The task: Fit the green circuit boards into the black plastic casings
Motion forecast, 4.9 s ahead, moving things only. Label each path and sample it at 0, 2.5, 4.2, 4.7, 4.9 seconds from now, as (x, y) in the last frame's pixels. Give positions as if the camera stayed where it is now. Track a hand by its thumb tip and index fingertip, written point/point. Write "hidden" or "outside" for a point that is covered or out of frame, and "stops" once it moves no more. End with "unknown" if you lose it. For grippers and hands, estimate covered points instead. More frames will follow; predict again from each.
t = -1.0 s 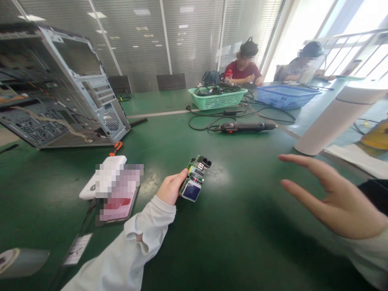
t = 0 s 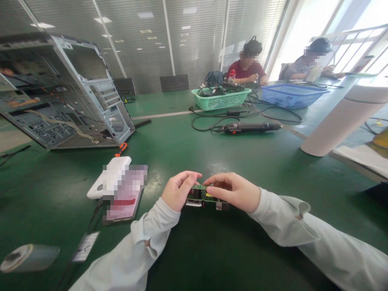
green circuit board with display: hidden hidden (210, 192) (210, 178) (213, 174)
black plastic casing: hidden hidden (213, 192) (212, 181) (219, 180)
left hand: (198, 173)/(202, 178) (188, 172)/(196, 174) unknown

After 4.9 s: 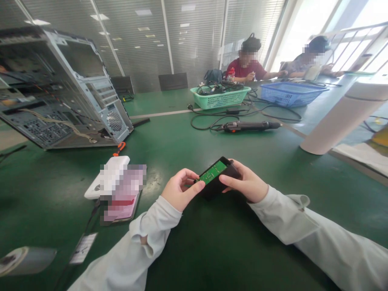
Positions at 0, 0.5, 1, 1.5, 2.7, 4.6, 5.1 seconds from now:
green circuit board with display: (212, 173) (211, 184) (206, 193) (180, 168) (174, 166) (196, 178) (208, 202)
black plastic casing: (218, 179) (224, 189) (227, 197) (224, 168) (215, 175) hidden hidden
left hand: (205, 182)/(197, 181) (206, 191)/(205, 185) (204, 181)/(207, 193) (178, 169)/(196, 169) (174, 167)/(187, 164) (189, 169)/(201, 181) (206, 184)/(205, 197)
right hand: (218, 178)/(219, 169) (218, 175)/(214, 172) (218, 177)/(214, 178) (231, 161)/(222, 168) (228, 184)/(230, 177) (295, 191)/(290, 167) (203, 182)/(206, 190)

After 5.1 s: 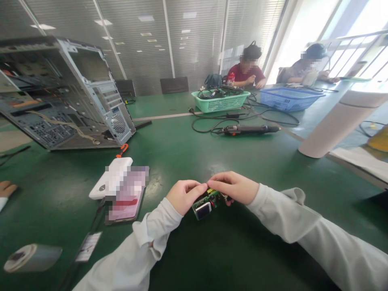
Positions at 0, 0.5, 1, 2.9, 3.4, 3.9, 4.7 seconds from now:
green circuit board with display: (210, 202) (209, 192) (207, 178) hidden hidden hidden hidden
green circuit board with display: hidden hidden hidden hidden hidden (309, 179) (205, 175)
black plastic casing: hidden hidden hidden hidden hidden (311, 183) (206, 180)
left hand: (208, 185)/(207, 198) (194, 169)/(200, 187) (181, 165)/(194, 169) (184, 165)/(196, 172) (185, 166)/(197, 172) (187, 166)/(198, 173) (188, 168)/(194, 165)
right hand: (205, 183)/(208, 191) (212, 182)/(204, 205) (210, 187)/(211, 174) unknown

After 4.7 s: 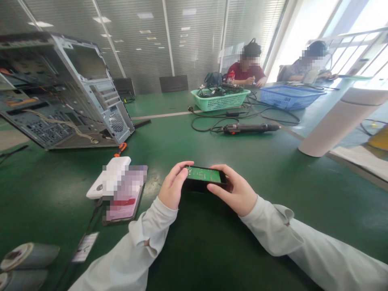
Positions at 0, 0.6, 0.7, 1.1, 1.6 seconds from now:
green circuit board with display: (204, 175) (206, 188) (207, 187) (206, 185) (205, 182)
black plastic casing: (204, 179) (209, 188) (210, 187) (210, 173) (207, 181)
left hand: (186, 167)/(192, 164) (188, 168)/(192, 182) (187, 168)/(191, 183) (204, 181)/(194, 172) (194, 188)/(191, 180)
right hand: (208, 186)/(209, 172) (218, 172)/(218, 193) (217, 172)/(219, 193) (218, 171)/(217, 166) (213, 192)/(214, 176)

